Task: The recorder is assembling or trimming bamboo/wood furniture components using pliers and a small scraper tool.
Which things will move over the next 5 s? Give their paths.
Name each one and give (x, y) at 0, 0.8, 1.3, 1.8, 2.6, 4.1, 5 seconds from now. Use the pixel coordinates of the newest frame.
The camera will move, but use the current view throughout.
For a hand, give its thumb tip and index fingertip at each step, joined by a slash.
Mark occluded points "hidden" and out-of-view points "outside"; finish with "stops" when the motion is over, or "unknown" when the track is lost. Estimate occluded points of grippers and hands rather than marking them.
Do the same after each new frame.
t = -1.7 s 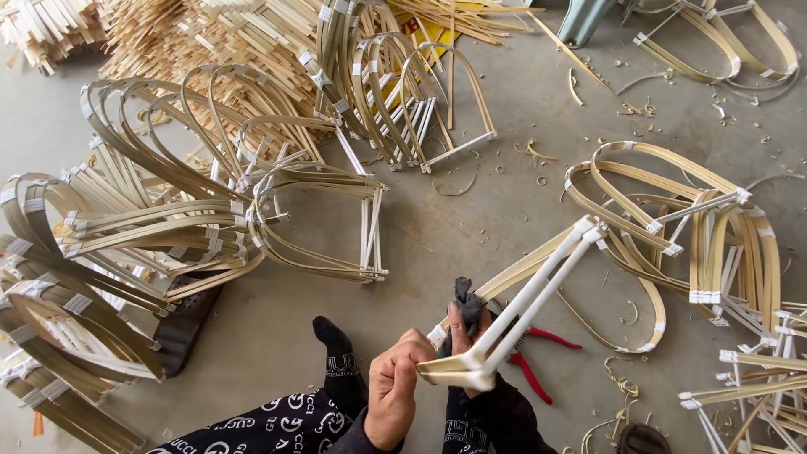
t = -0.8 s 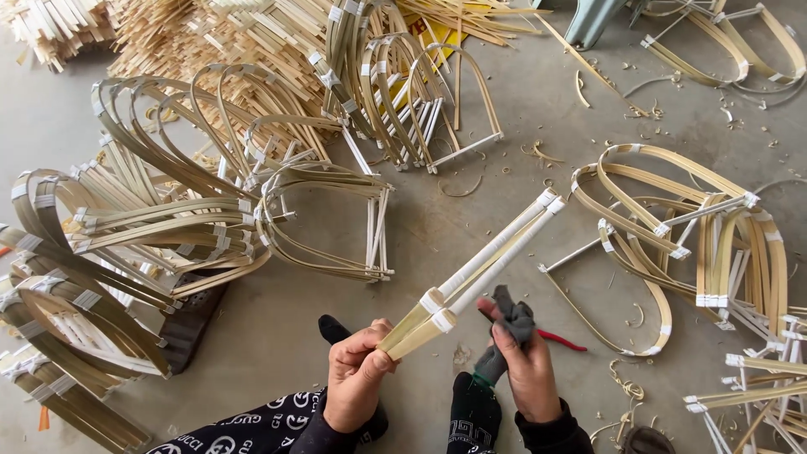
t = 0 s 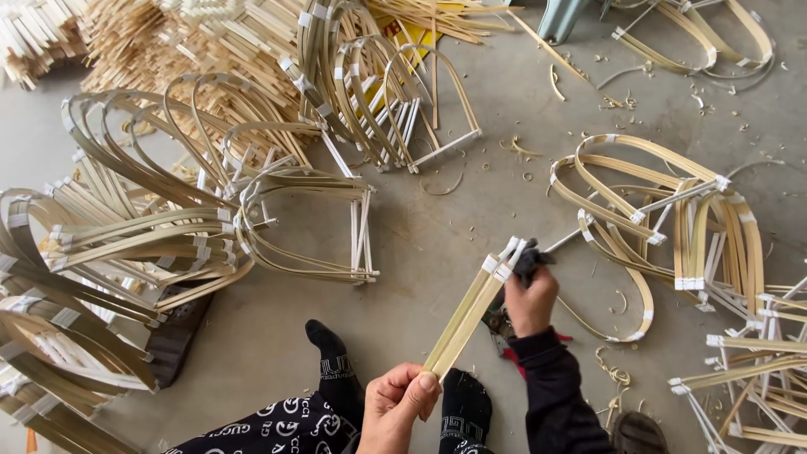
U-shaped bamboo frame with white crossbar: (469, 313) (447, 346) (458, 354) (402, 365) (351, 398) (378, 407) (409, 390)
dark gray cloth: (527, 265) (507, 308) (506, 352) (485, 400) (432, 428) (432, 428) (457, 403)
red-handled pruning shears: (507, 338) (507, 338) (507, 338) (507, 338) (496, 338) (478, 348) (514, 344)
left hand: (430, 378)/(439, 389) (413, 376)/(415, 360) (429, 371)/(425, 328) (347, 304)/(351, 279) (404, 342)/(423, 337) (400, 367)/(415, 343) (376, 371)/(388, 348)
right hand: (505, 270)/(511, 271) (493, 302)/(499, 307) (494, 345)/(496, 329) (491, 420)/(482, 373) (505, 373)/(529, 325) (477, 371)/(488, 333) (453, 380)/(450, 373)

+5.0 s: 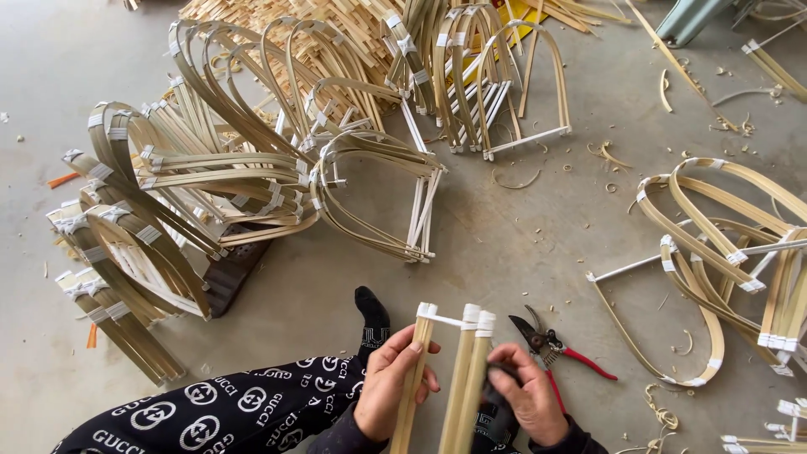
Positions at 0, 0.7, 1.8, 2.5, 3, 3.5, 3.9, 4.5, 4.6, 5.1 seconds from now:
U-shaped bamboo frame with white crossbar: (448, 372) (481, 373) (482, 394) (459, 379) (433, 335) (404, 285) (428, 304) (501, 382) (504, 378) (509, 372)
dark gray cloth: (497, 397) (454, 336) hidden (492, 429) stops
dark-bladed knife: hidden hidden hidden hidden outside outside outside outside outside (551, 430)
left hand: (419, 346)/(431, 326) (424, 332)/(451, 338) (421, 360)/(443, 357) (439, 392)/(473, 373) (433, 387)/(450, 361) (405, 363)/(425, 347) (417, 363)/(429, 358) (459, 384)/(470, 361) (470, 394)/(488, 365) (443, 402)/(474, 400)
right hand: (491, 372)/(488, 364) (457, 346)/(454, 329) outside/(448, 453) (616, 438)/(622, 423) outside outside outside outside outside (528, 372)/(510, 358)

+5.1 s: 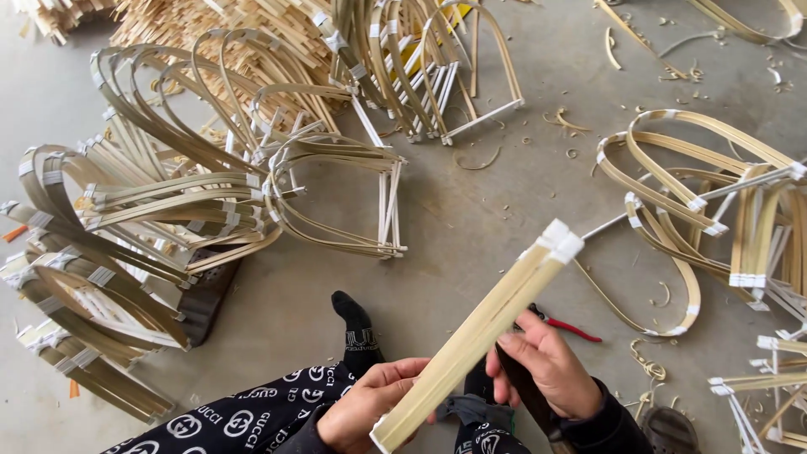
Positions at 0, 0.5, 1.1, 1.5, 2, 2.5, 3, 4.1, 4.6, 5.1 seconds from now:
U-shaped bamboo frame with white crossbar: (477, 338) (503, 369) (486, 341) (510, 375) (521, 360) (475, 368) (541, 379) hidden hidden (303, 312)
dark-bladed knife: (527, 388) (452, 390) (452, 397) (463, 381) (453, 385) (479, 343) (452, 404) (470, 392) (486, 405) (479, 371)
left hand: (417, 376)/(446, 369) (413, 400)/(438, 386) (415, 368)/(438, 360) (385, 413)/(408, 402) (410, 378)/(432, 369) (376, 409)/(389, 397) (399, 413)/(424, 396) unknown
right hand: (503, 338)/(487, 328) (456, 390)/(443, 371) (446, 383)/(438, 342) (462, 384)/(454, 354) (442, 383)/(434, 353) (479, 360)/(471, 336) (439, 389)/(428, 375) (464, 377)/(446, 356) (468, 378)/(448, 356) (467, 389)/(477, 334)

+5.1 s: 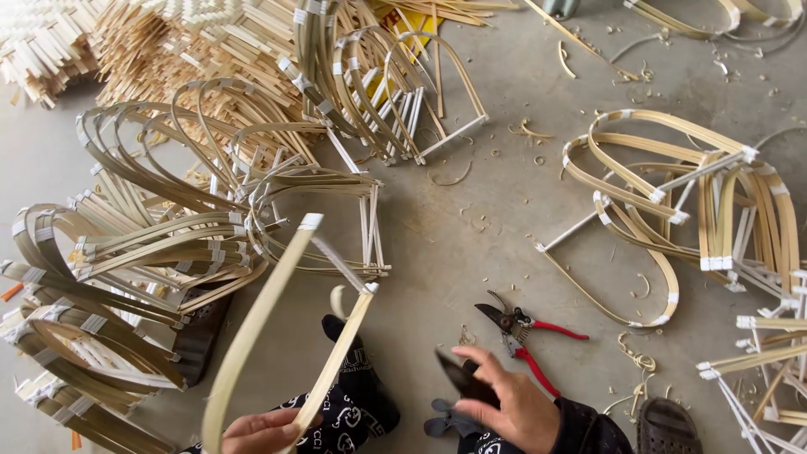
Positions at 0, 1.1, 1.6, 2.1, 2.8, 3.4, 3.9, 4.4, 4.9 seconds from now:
U-shaped bamboo frame with white crossbar: (290, 340) (398, 307) (501, 312) (656, 205) (613, 196) stops
U-shaped bamboo frame with white crossbar: (315, 221) (315, 221) (315, 221) (307, 228) (433, 268) (470, 309) (405, 321) (413, 337) (370, 348)
dark-bladed knife: (467, 382) (511, 305) hidden hidden hidden hidden hidden hidden hidden
left hand: (290, 428)/(310, 418) (404, 379)/(423, 377) (421, 354)/(416, 324) (287, 263)/(288, 250) (362, 339)/(376, 330) (380, 388)/(396, 385) (356, 287)/(344, 247) (373, 281)/(391, 271) (382, 284)/(391, 259)
right hand: (459, 401)/(463, 345) (501, 310)/(505, 273) (541, 370)/(535, 353) (634, 314)/(613, 291) (465, 301)/(447, 302) (469, 307)/(472, 299) (473, 405)/(485, 383) (488, 429)/(471, 422) (469, 427)/(456, 413)

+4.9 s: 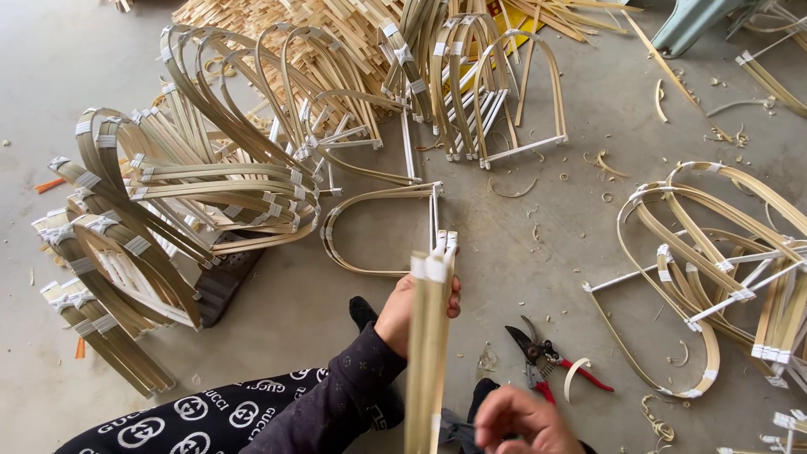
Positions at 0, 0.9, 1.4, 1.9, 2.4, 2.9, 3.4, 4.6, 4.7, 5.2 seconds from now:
U-shaped bamboo frame with white crossbar: (431, 340) (420, 387) (469, 407) (461, 403) (477, 408) (463, 412) (470, 410) (454, 375) (407, 371) (509, 385)
red-handled pruning shears: (545, 361) (545, 361) (545, 361) (563, 361) (535, 373) (526, 385) (521, 372) (573, 330) (573, 336) (602, 347)
dark-bladed knife: hidden (538, 404) (551, 432) stops
left hand: (445, 277)/(457, 254) (451, 324)/(468, 323) (473, 350)/(489, 344) (465, 357)/(479, 355) (469, 364)/(475, 362) (469, 377)/(484, 373) (473, 367)/(490, 362) (495, 376)/(500, 333) (482, 369)/(495, 343) (448, 322)/(467, 313)
right hand: (507, 443)/(487, 423) (513, 442)/(517, 411) (549, 404)/(579, 369) (553, 381)/(568, 344) (527, 397)/(541, 342) (521, 413)/(517, 350) (507, 386)/(510, 362) (506, 349)/(514, 312) (510, 355)/(515, 311) (557, 370)/(613, 319)

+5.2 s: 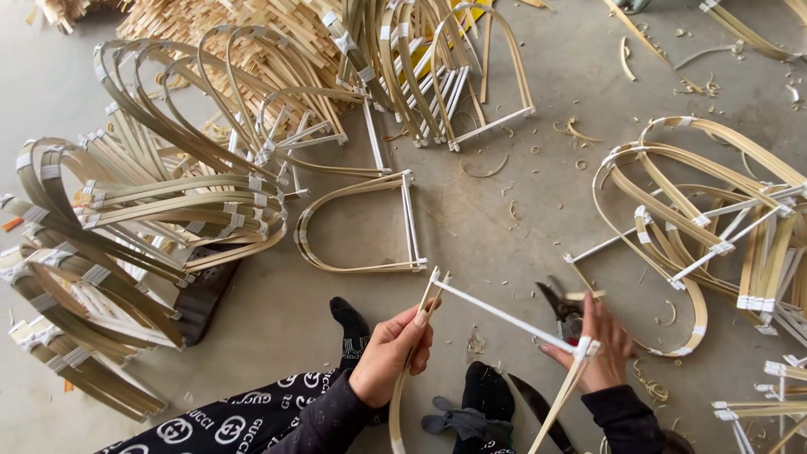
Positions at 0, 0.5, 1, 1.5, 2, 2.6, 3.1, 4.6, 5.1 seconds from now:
U-shaped bamboo frame with white crossbar: (485, 372) (436, 352) (524, 363) (527, 364) (534, 362) (545, 362) (451, 255) (511, 296) (505, 280)
dark gray cloth: (471, 421) (473, 419) (454, 303) (461, 371) (524, 319) (481, 373) (569, 368) (475, 311) (453, 320)
left hand: (421, 317)/(441, 305) (408, 300)/(437, 295) (440, 312)/(465, 317) (439, 313)/(475, 298) (455, 313)/(480, 290) (450, 309)/(485, 292) (362, 302)/(398, 286) (450, 388)/(451, 392) (443, 360)/(453, 379)
right hand: (544, 348)/(591, 290) (467, 430)/(466, 407) (462, 309)/(470, 288) (474, 387)/(475, 369) (517, 336)/(520, 317) (480, 387)/(482, 374) (574, 356)/(566, 330) (460, 315)/(467, 327) (445, 330)/(445, 333)

